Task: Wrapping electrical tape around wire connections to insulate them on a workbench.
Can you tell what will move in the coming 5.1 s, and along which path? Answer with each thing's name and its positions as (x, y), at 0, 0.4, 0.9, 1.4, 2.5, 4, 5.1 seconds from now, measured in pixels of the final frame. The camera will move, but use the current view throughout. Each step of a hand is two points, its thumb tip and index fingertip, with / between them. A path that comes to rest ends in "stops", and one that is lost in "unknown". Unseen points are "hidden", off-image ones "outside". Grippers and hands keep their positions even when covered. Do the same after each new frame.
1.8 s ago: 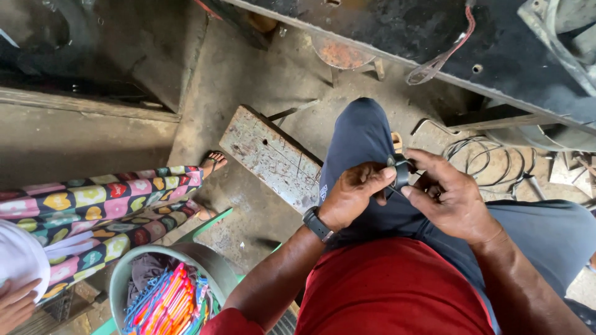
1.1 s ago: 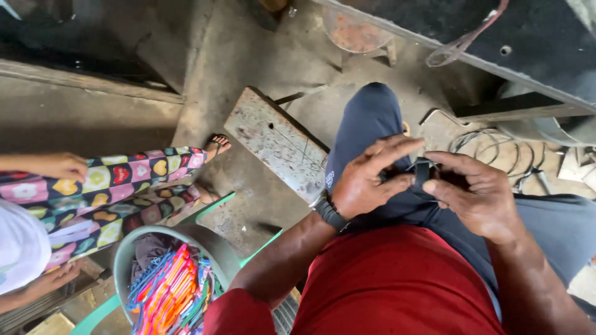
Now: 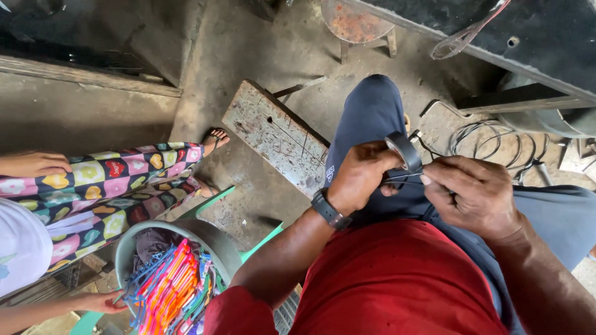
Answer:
black electrical tape roll: (403, 152) (424, 156) (428, 162) (431, 167) (412, 184) (433, 184) (425, 161)
thin black wire: (415, 174) (432, 174) (440, 155) hidden (438, 177) hidden (425, 182)
left hand: (389, 177)/(407, 166) (416, 163)/(426, 135) (414, 162)/(425, 157) (421, 172)/(431, 141) (423, 177)/(425, 163) (416, 185)/(423, 168) (421, 169)/(424, 144)
right hand: (428, 171)/(428, 173) (445, 157)/(444, 155) (439, 177)/(438, 143) (447, 166)/(439, 142) (446, 185)/(445, 191) (447, 170)/(441, 162) (456, 161)/(442, 159)

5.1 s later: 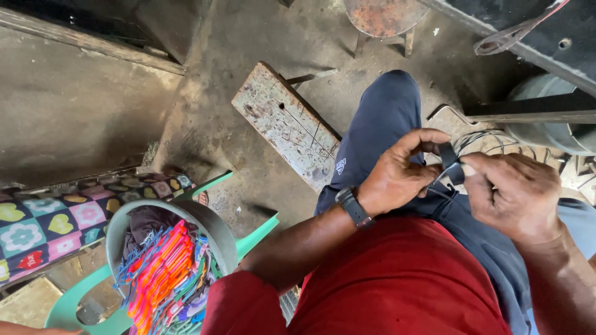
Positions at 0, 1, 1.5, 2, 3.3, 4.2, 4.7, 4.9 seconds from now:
black electrical tape roll: (448, 160) (431, 161) (439, 153) hidden (448, 170) (424, 152) (408, 179) (411, 179)
thin black wire: (445, 181) (451, 185) (441, 175) (444, 164) (422, 160) (425, 174) (420, 161) (418, 162)
left hand: (443, 167)/(449, 142) (430, 156)/(431, 147) (435, 159)/(447, 141) (438, 151)/(447, 152) (407, 161)/(414, 158) (417, 172)/(423, 169) (406, 160)/(408, 155) (402, 161)/(407, 154)
right hand: (481, 162)/(467, 159) (465, 170)/(460, 168) (469, 160)/(461, 153) (459, 149)/(450, 140) (471, 176)/(450, 183) (446, 118)/(432, 137) (427, 174)/(432, 140) (418, 183)/(422, 144)

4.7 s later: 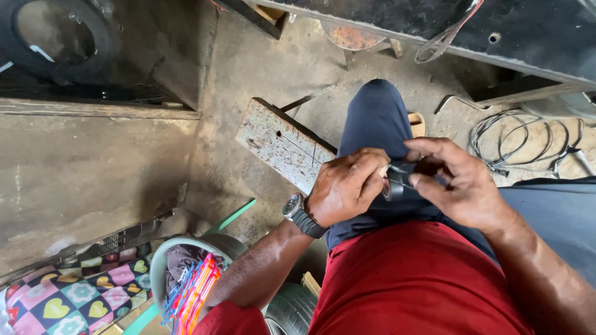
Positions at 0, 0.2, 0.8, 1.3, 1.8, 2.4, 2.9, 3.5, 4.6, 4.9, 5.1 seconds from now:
black electrical tape roll: (392, 187) (392, 187) (387, 194) (388, 193) (386, 187) (395, 186) (410, 166) (409, 191) (402, 174) (404, 179) (393, 188)
thin black wire: (395, 168) (395, 169) (386, 173) (386, 173) (381, 169) (387, 167) (392, 180) (392, 179) (399, 192) (396, 186) (396, 177)
left hand: (381, 170)/(383, 165) (379, 172)/(383, 163) (371, 173)/(375, 171) (374, 176)/(378, 180) (366, 175)/(370, 174) (372, 177)/(376, 167) (386, 182)/(386, 180) (378, 180)/(381, 175) (385, 191)/(394, 187) (381, 185)/(390, 175) (378, 180)/(386, 171)
right hand: (411, 179)/(406, 146) (402, 189)/(393, 153) (402, 181)/(402, 162) (398, 188)/(396, 173) (394, 204)/(387, 188) (403, 205)/(400, 193) (422, 182)/(410, 162) (401, 169)/(398, 176) (396, 184)/(404, 201) (408, 175)/(413, 192) (406, 192)/(408, 158)

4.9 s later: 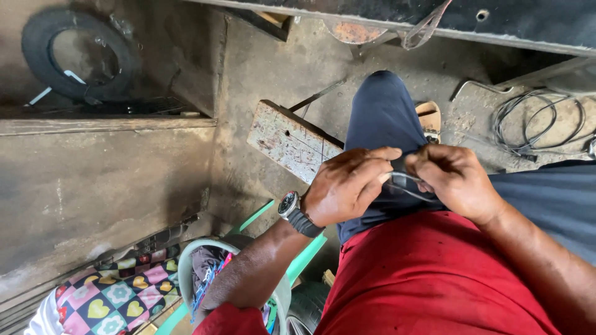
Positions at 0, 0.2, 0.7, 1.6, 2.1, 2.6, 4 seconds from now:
black electrical tape roll: (410, 167) (398, 178) (427, 190) (427, 155) (402, 163) (428, 193) (447, 136)
thin black wire: (399, 175) (399, 166) (400, 171) (403, 176) (405, 166) (406, 163) (408, 155)
left hand: (384, 174)/(392, 164) (380, 170)/(388, 161) (382, 178)/(393, 170) (396, 185)/(394, 178) (391, 171)/(388, 165) (399, 177)/(395, 169) (411, 167)/(406, 137)
right hand: (413, 163)/(420, 180) (413, 181)/(412, 146) (418, 180)/(409, 168) (408, 152)/(418, 172) (427, 165)/(415, 142) (418, 180)/(411, 163) (435, 130)/(436, 150)

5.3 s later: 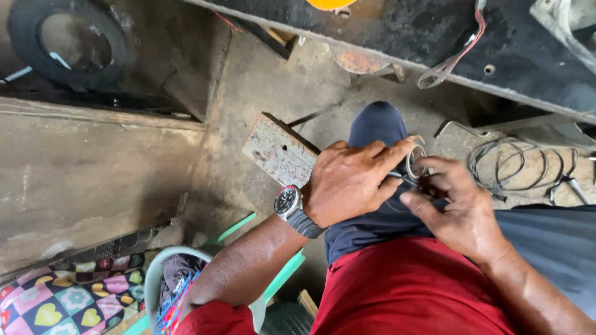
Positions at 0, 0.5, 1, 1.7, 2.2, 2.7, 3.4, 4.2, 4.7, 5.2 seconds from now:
black electrical tape roll: (416, 163) (422, 162) (400, 136) (401, 149) (400, 143) (392, 132) (412, 157) (456, 167) (457, 190) (439, 224)
thin black wire: (400, 177) (401, 180) (389, 161) (392, 167) (382, 166) (381, 160) (359, 170) (402, 181) (432, 182) (430, 190)
left hand: (397, 175)/(415, 139) (398, 181)/(394, 176) (381, 157)/(380, 156) (385, 170)/(379, 164) (373, 169)/(371, 160) (369, 175)/(388, 156) (363, 186)/(340, 165) (402, 196)/(373, 156) (430, 201)/(423, 159) (426, 206)/(417, 165)
right hand: (407, 200)/(419, 173) (419, 186)/(407, 159) (422, 145)/(401, 152) (400, 148)/(416, 164) (409, 139)/(420, 162) (412, 125)/(419, 148) (436, 157)/(425, 159) (477, 177)/(473, 197) (477, 177)/(474, 173) (439, 201)/(447, 191)

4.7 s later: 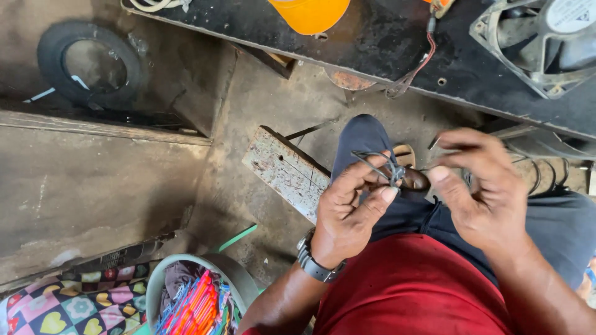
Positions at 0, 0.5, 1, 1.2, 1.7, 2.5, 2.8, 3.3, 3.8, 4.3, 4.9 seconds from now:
black electrical tape roll: (414, 182) (398, 212) (407, 199) (405, 198) (404, 192) (422, 178) hidden hidden hidden hidden hidden
thin black wire: (393, 176) (390, 183) (387, 194) (383, 197) (381, 199) (375, 196) (380, 189) (389, 183) stops
left hand: (392, 192)/(385, 157) (386, 196)/(377, 160) (378, 203)/(364, 176) (377, 204)/(359, 175) (374, 205)/(351, 174) (368, 202)/(348, 168) (374, 194)/(353, 158) (383, 197)/(363, 163) (379, 199)/(362, 162) (385, 201)/(362, 165) (390, 200)/(371, 170)
right hand: (433, 172)/(432, 169) (400, 193)/(405, 183) (395, 213)/(399, 214) (389, 218)/(396, 219) (383, 221)/(392, 223) (380, 215)/(383, 214) (391, 202)/(398, 197) (403, 181)/(405, 180) (398, 185)/(399, 181) (401, 196)/(404, 192) (389, 184)/(393, 179)

